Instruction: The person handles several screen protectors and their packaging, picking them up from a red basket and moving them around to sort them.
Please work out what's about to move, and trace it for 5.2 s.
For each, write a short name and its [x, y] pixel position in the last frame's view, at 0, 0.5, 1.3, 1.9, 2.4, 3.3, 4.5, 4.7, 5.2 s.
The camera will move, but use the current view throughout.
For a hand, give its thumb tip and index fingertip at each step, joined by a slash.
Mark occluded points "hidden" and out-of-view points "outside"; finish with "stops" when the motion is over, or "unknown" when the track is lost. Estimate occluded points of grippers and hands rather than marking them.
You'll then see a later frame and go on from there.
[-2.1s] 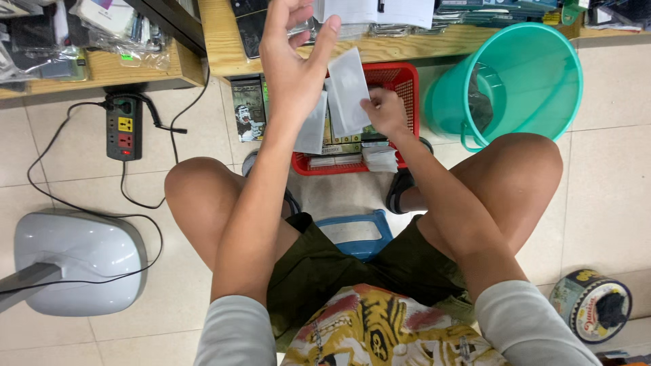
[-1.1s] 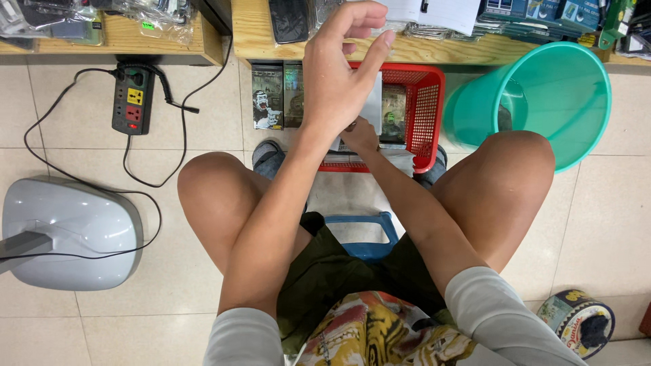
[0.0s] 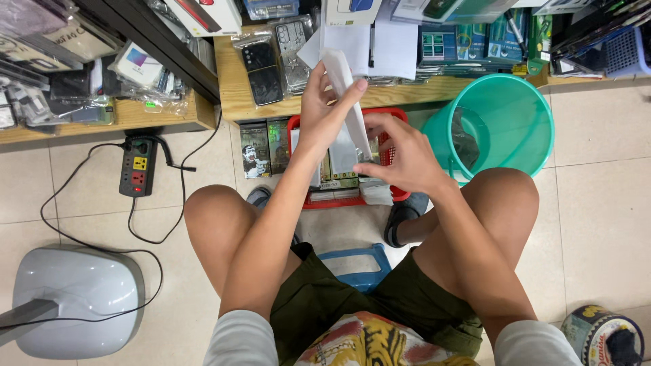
white paper sleeve: [348, 107] [405, 96] [412, 94] [409, 119] [380, 88] [360, 83] [362, 79] [357, 80] [355, 78]
black screen protector with gorilla print: hidden [361, 53] [412, 85] [502, 69] [400, 103] [382, 98] [387, 98] [383, 100] [384, 102]
left hand: [362, 83]/[337, 56] [388, 100]/[370, 73] [386, 135]/[371, 78] [393, 148]/[380, 98] [345, 83]/[358, 74] [357, 81]/[357, 62] [364, 85]/[363, 69] [352, 76]/[358, 69] [355, 80]/[357, 72]
right hand: [352, 169]/[360, 124] [387, 153]/[379, 136] [466, 87]/[448, 71] [542, 81]/[495, 28] [430, 95]/[377, 95] [412, 96]/[357, 97] [414, 92]/[363, 93] [411, 93]/[361, 91] [413, 98]/[358, 101]

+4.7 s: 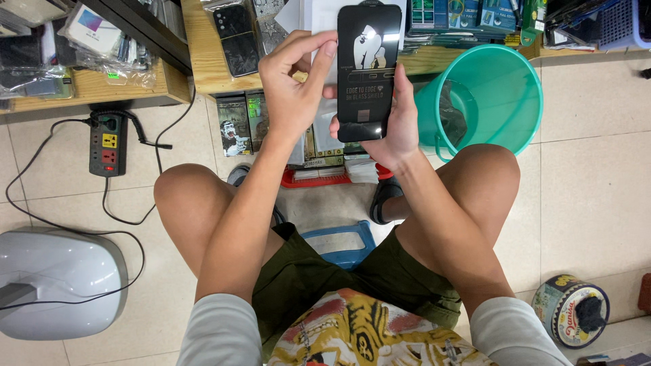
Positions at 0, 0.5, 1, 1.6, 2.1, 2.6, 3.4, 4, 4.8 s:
white paper sleeve: [325, 51] [325, 48] [334, 24] [311, 56] [341, 68] [326, 80] [321, 86] [339, 54] [351, 82]
black screen protector with gorilla print: [366, 73] [367, 75] [332, 93] [353, 76] [365, 55] [350, 57] [350, 58] [367, 59] [475, 41]
left hand: [332, 45]/[338, 38] [334, 50]/[337, 41] [354, 61]/[322, 19] [281, 30]/[296, 16] [352, 61]/[313, 17] [336, 52]/[321, 22] [334, 50]/[322, 19] [361, 71]/[353, 57] [365, 82]/[363, 78]
right hand: [397, 65]/[342, 63] [399, 71]/[339, 74] [355, 88]/[322, 106] [383, 86]/[338, 83] [354, 85]/[378, 53] [386, 78]/[387, 51] [382, 83]/[385, 62] [339, 98]/[389, 45] [474, 45]/[484, 30]

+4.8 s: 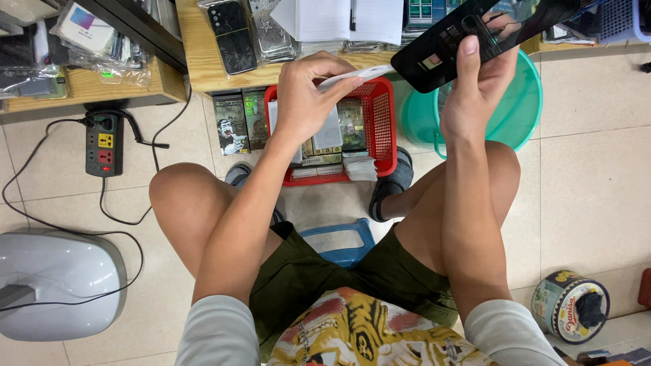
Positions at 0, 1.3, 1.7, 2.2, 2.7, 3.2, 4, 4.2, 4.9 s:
white paper sleeve: [348, 78] [344, 77] [343, 90] [339, 98] [334, 105] [332, 112] [335, 106] [337, 104] [340, 98]
black screen protector with gorilla print: [473, 36] [454, 42] [414, 38] [389, 58] [388, 63] [391, 55] [392, 56] [393, 54] [386, 64]
left hand: [362, 79]/[359, 75] [345, 67]/[325, 88] [349, 80]/[344, 78] [351, 83]/[344, 85] [351, 83]/[328, 98] [342, 91]/[358, 91] [359, 81]/[331, 97] [355, 85]/[355, 84] [362, 89]/[356, 93]
right hand: [472, 39]/[482, 24] [447, 35]/[532, 0] [412, 63]/[391, 60] [370, 83]/[372, 76] [370, 85]/[376, 89] [386, 79]/[375, 77] [376, 85]/[373, 82] [369, 85]/[375, 80] [366, 89]/[371, 87]

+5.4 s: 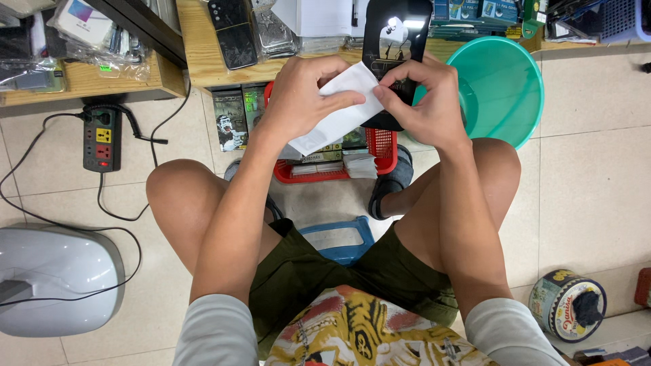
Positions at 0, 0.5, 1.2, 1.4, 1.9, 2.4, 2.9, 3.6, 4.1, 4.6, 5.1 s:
white paper sleeve: [336, 110] [333, 113] [337, 110] [337, 108] [332, 107] [334, 125] [337, 122] [333, 120] [328, 123] [325, 122] [351, 130]
black screen protector with gorilla print: [394, 61] [381, 67] [389, 61] [403, 51] [398, 58] [409, 52] [426, 53] [399, 65] [366, 124] [367, 98] [439, 40]
translucent printed inner sleeve: hidden hidden hidden [378, 71] [380, 67] [374, 70] [377, 65] [356, 58] [334, 45] [323, 51] [360, 89]
left hand: [368, 98]/[351, 89] [362, 93]/[355, 90] [364, 102]/[327, 102] [364, 101]/[324, 97] [362, 92]/[354, 83] [363, 75]/[361, 76] [369, 107]/[364, 48] [347, 51]/[329, 77] [319, 30]/[318, 59] [315, 29]/[321, 46] [362, 65]/[362, 83]
right hand: [377, 87]/[382, 88] [380, 90]/[369, 91] [376, 85]/[378, 83] [382, 76]/[387, 77] [385, 78]/[387, 90] [394, 67]/[393, 85] [409, 54]/[401, 66] [369, 85]/[371, 78] [337, 126]/[340, 124] [349, 105]/[356, 114] [438, 36]/[513, 4]

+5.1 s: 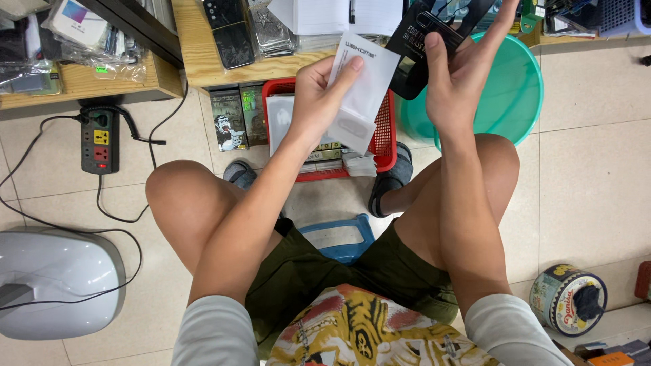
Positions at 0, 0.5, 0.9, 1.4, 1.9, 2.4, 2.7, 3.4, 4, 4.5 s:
white paper sleeve: [349, 128] [348, 130] [346, 137] [345, 137] [347, 140] [348, 136] [351, 140] [336, 129] [343, 104] [330, 72]
black screen protector with gorilla print: [437, 36] [449, 31] [442, 26] [432, 30] [428, 34] [390, 61] [383, 76] [364, 86] [371, 61] hidden
translucent printed inner sleeve: [358, 86] [369, 103] [373, 110] [369, 108] [373, 111] [372, 101] [373, 106] [367, 80] [377, 57] hidden
left hand: [359, 62]/[360, 80] [376, 85]/[357, 104] [382, 97]/[376, 109] [382, 94]/[359, 110] [383, 98]/[363, 115] [376, 87]/[364, 103] [376, 88]/[364, 103] [377, 91]/[365, 41] [371, 100]/[362, 90] [332, 42]/[333, 39]
right hand: [436, 32]/outside [465, 26]/outside [456, 27]/[476, 4] [439, 34]/[456, 24] [434, 35]/[451, 28] [428, 47]/[422, 28] [427, 48]/[414, 25] [397, 58]/[407, 45] [416, 48]/[388, 52] [348, 93]/[353, 71]

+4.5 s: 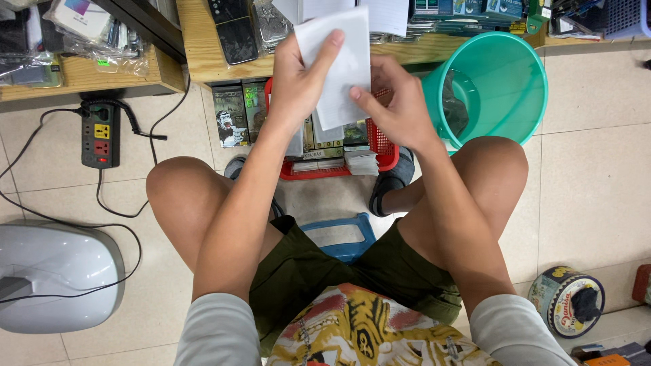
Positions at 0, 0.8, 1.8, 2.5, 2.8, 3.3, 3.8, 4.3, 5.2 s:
white paper sleeve: [337, 68] [324, 104] [328, 121] stops
white paper sleeve: hidden hidden hidden hidden [309, 47] [322, 63] [345, 49] [368, 64] [344, 54]
black screen protector with gorilla print: hidden hidden hidden hidden hidden hidden [357, 19] [406, 44] [492, 24]
left hand: [339, 38]/[339, 35] [300, 31]/[280, 4] [278, 47]/[275, 32] [311, 51]/[310, 36] [314, 43]/[274, 5] [344, 31]/[308, 8] [373, 74]/[330, 10] [363, 95]/[358, 29] [341, 44]/[335, 26]
right hand: [353, 89]/[358, 68] [326, 128]/[348, 103] [312, 126]/[314, 126] [304, 126]/[310, 133] [326, 68]/[331, 75] [336, 133]/[335, 88] [380, 76]/[381, 67] [447, 37]/[439, 41] [544, 32]/outside

